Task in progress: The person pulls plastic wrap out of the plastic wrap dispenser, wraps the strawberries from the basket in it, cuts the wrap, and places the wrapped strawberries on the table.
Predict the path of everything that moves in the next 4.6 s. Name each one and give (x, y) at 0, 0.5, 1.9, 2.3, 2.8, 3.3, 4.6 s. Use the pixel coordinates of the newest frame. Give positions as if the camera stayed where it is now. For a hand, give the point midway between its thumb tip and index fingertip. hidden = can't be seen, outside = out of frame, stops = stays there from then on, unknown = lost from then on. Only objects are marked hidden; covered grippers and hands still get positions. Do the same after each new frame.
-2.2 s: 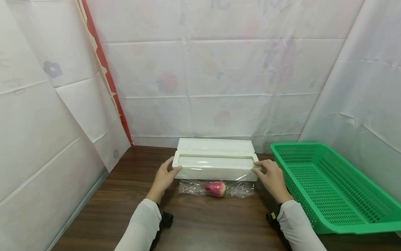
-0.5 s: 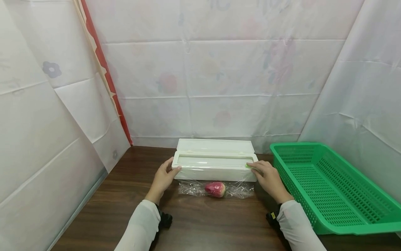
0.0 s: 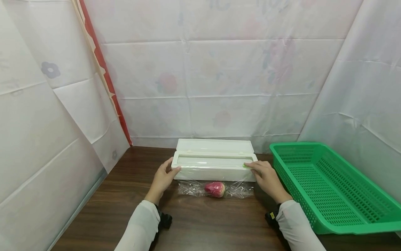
small green cutter slider: (246, 165) (245, 165) (244, 166) (243, 165) (241, 165) (239, 165) (234, 165)
right hand: (243, 168) (241, 166) (237, 168) (237, 168) (236, 168) stops

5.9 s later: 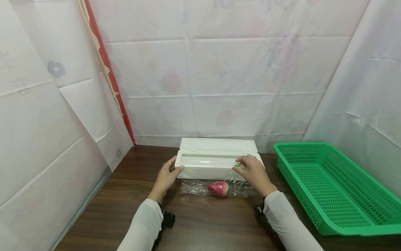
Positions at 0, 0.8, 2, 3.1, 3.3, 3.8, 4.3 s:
small green cutter slider: (237, 165) (235, 165) (230, 164) (227, 164) stops
right hand: (230, 166) (228, 167) (226, 167) (224, 166) (224, 166) (225, 165) (219, 165)

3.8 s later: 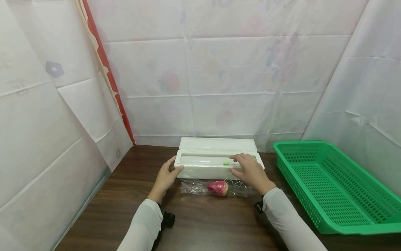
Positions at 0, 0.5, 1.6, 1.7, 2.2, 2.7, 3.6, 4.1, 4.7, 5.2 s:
small green cutter slider: (226, 164) (226, 164) (225, 164) (225, 164) (224, 164) (223, 163) (220, 163) (217, 163) stops
right hand: (225, 165) (218, 164) (218, 166) (218, 166) (218, 166) (217, 166) (215, 166) stops

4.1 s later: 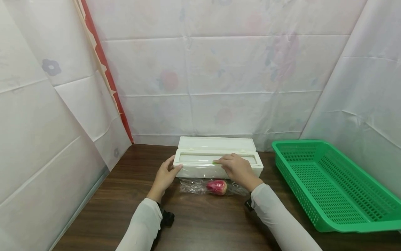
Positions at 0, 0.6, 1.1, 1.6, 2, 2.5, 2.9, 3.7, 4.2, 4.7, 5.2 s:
small green cutter slider: (216, 162) (214, 162) (214, 163) (214, 163) (213, 163) (213, 163) (212, 162) (208, 162) (206, 162) stops
right hand: (213, 164) (213, 164) (213, 162) (206, 161) (206, 164) (206, 165) (205, 165) (203, 165) stops

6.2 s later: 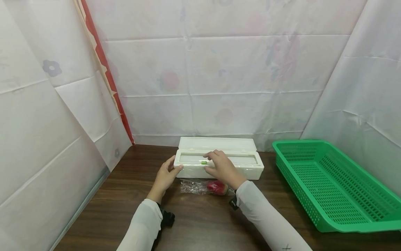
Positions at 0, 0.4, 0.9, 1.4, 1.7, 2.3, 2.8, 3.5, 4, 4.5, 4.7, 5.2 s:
small green cutter slider: (204, 162) (204, 162) (204, 162) (202, 162) (201, 162) (198, 162) (197, 162) (194, 162) stops
right hand: (198, 163) (195, 163) (196, 165) (195, 165) (194, 165) (193, 164) (192, 164) (191, 164) (192, 164) (195, 157) (191, 159) (186, 165)

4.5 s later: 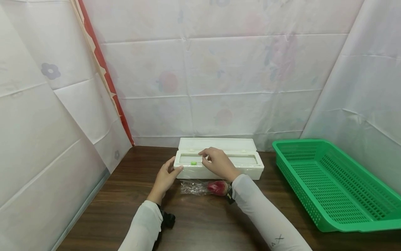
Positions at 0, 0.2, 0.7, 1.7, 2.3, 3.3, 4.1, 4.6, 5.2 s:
small green cutter slider: (194, 163) (194, 163) (193, 163) (193, 163) (188, 163) (188, 163) (186, 163) (183, 164) (179, 164)
right hand: (195, 158) (191, 160) (185, 165) (186, 165) (183, 165) (181, 164) (180, 166) (179, 165) (177, 165)

